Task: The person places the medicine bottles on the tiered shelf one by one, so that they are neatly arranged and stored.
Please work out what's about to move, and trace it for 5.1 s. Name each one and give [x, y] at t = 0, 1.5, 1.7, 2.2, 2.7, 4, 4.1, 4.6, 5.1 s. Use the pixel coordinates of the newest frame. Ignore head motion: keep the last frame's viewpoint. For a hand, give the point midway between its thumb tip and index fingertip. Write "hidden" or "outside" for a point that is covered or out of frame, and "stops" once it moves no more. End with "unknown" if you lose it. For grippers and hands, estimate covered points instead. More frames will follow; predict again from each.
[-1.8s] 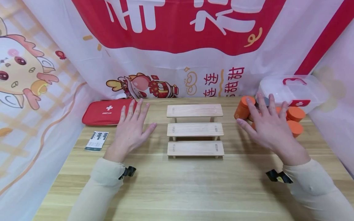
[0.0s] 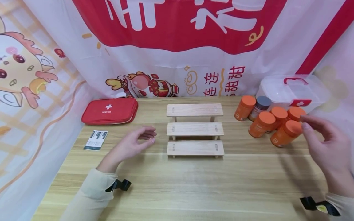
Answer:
orange medicine bottle: [286, 134] [286, 134] [286, 134] [286, 133] [285, 132] [294, 132] [296, 131] [297, 128] [290, 122]
left hand: [154, 135] [166, 144] [166, 144] [169, 146] stops
right hand: [299, 119] [294, 133] [293, 133] [288, 130] [289, 128] [301, 129] [302, 129] [304, 123] [300, 115]

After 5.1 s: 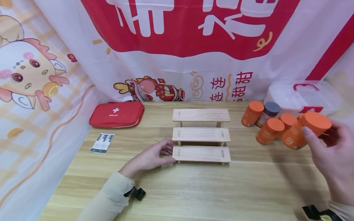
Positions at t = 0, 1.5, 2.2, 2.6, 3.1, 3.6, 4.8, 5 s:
orange medicine bottle: [305, 131] [241, 109] [215, 104] [208, 104] [198, 102] [189, 103] stops
right hand: [311, 122] [241, 101] [215, 97] [207, 97] [196, 96] [188, 97] [184, 96] [184, 96]

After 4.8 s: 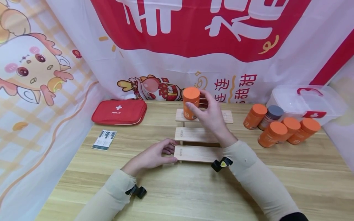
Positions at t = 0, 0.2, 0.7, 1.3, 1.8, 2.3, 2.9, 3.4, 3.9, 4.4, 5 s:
right hand: [189, 97] [189, 96] [189, 97] [204, 99] [222, 106] [237, 114] [256, 121] [272, 128] [287, 134] [283, 137] [277, 133]

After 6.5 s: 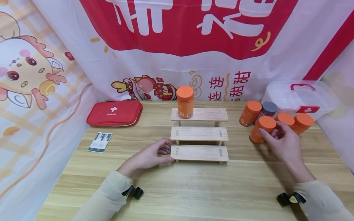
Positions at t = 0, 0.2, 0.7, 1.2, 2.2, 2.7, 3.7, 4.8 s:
orange medicine bottle: [262, 130] [263, 129] [264, 123] [259, 115] [238, 101] [225, 98] [213, 103] [215, 103]
right hand: [262, 127] [263, 127] [263, 120] [259, 110] [237, 94] [225, 91] [211, 96] [213, 97]

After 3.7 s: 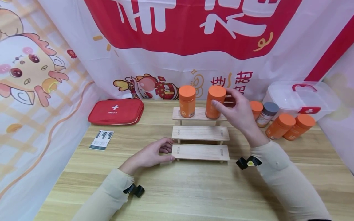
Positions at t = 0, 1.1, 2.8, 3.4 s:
right hand: [213, 96] [215, 97] [279, 117] [305, 125]

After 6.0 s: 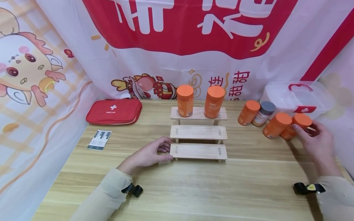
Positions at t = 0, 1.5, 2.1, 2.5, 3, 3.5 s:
orange medicine bottle: hidden [310, 131] [297, 130] [282, 128] [265, 126] [250, 124]

